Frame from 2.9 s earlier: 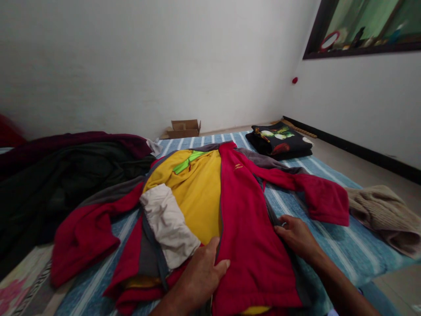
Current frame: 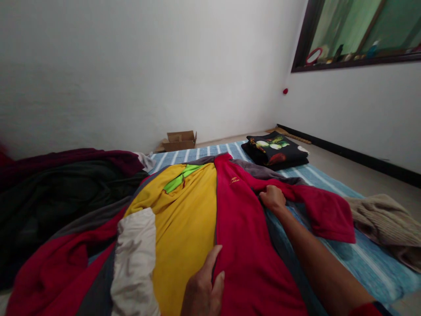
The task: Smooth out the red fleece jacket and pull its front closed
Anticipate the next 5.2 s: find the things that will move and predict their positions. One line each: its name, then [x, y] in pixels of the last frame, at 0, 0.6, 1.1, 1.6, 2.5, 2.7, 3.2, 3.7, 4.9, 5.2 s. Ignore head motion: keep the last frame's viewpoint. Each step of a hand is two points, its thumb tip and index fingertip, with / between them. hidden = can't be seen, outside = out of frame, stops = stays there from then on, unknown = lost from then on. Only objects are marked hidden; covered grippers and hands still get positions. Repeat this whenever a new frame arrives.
left hand: [216, 274]/[220, 249] [230, 261]/[233, 245] [252, 263]/[250, 234] stops
right hand: [262, 192]/[266, 193] [262, 228]/[260, 236] [262, 236]/[260, 241] [289, 226]/[289, 234] [273, 230]/[269, 234] [284, 231]/[279, 235] [295, 232]/[292, 235] [329, 295]/[342, 307] [261, 223]/[261, 235] [262, 216]/[265, 217]

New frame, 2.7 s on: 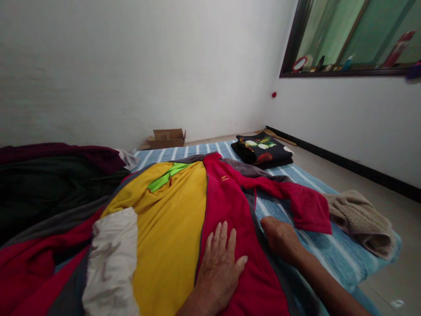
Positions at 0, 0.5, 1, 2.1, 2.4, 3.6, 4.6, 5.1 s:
red fleece jacket with yellow lining: [197, 233] [197, 235] [197, 234] [196, 232] [196, 233] [193, 229] [190, 218] [190, 215]
right hand: [269, 227]/[264, 231] [279, 228]/[276, 231] [307, 284]/[318, 293] [247, 220]/[247, 232] [248, 214]/[251, 215] [259, 216]/[255, 215] [251, 193]/[252, 195] [252, 192]/[253, 195]

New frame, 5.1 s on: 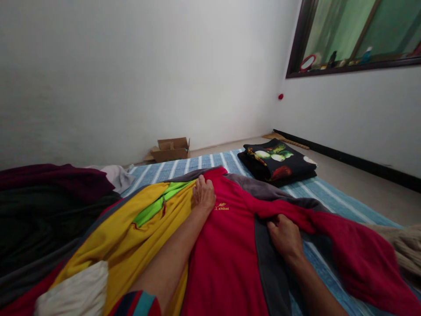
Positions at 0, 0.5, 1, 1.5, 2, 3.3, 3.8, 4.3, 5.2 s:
red fleece jacket with yellow lining: [191, 256] [189, 270] [186, 286] [185, 304] [178, 315] [196, 248] [195, 252] [181, 253] [179, 260]
left hand: [211, 189]/[212, 185] [231, 201]/[226, 192] [248, 274]/[244, 245] outside outside [163, 196]/[159, 197] [162, 203]/[165, 199] [126, 199]/[131, 194] [166, 228]/[176, 216]
right hand: [270, 220]/[272, 222] [272, 219]/[275, 220] [272, 221]/[275, 220] [276, 269]/[279, 275] [279, 269]/[283, 277] [226, 181]/[231, 181] [221, 176]/[227, 175] [200, 179]/[203, 175] [235, 183]/[239, 180]

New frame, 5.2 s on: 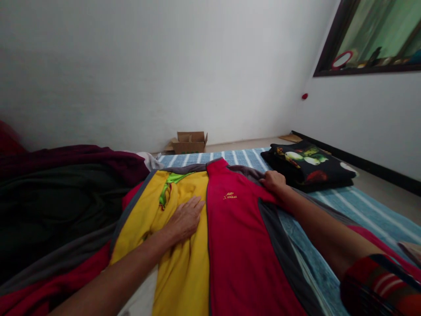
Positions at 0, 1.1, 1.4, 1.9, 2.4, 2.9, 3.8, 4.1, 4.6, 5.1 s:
red fleece jacket with yellow lining: [207, 246] [210, 276] [208, 280] [213, 280] [215, 289] [217, 291] [213, 278] [215, 288] [214, 282] [214, 284]
left hand: [196, 214]/[203, 204] outside outside outside outside outside outside outside outside outside
right hand: [261, 179]/[266, 177] [289, 255]/[295, 270] [299, 255]/[299, 262] [299, 267]/[296, 249] [318, 301]/[307, 259] outside/[325, 299] outside outside outside outside

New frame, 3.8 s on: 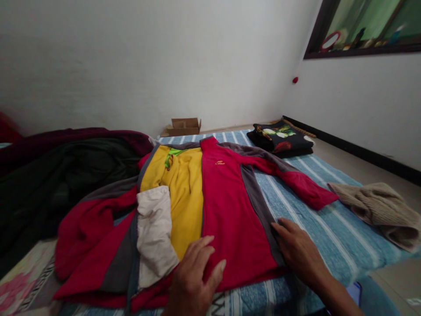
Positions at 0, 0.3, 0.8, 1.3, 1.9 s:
left hand: [217, 262]/[217, 253] [208, 247]/[203, 229] [204, 247]/[204, 234] [197, 249]/[205, 236] [239, 245]/[230, 218]
right hand: [281, 237]/[271, 225] [284, 240]/[270, 231] [286, 247]/[275, 233] [288, 245]/[273, 231] [285, 248]/[274, 234]

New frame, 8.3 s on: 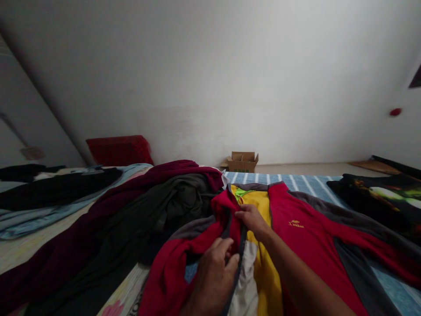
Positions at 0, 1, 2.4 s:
red fleece jacket with yellow lining: [266, 262] [272, 253] [272, 241]
left hand: [232, 256]/[236, 245] [191, 182]/[191, 178] unknown
right hand: [234, 210]/[235, 215] [273, 243]/[270, 245] [259, 199]/[258, 203]

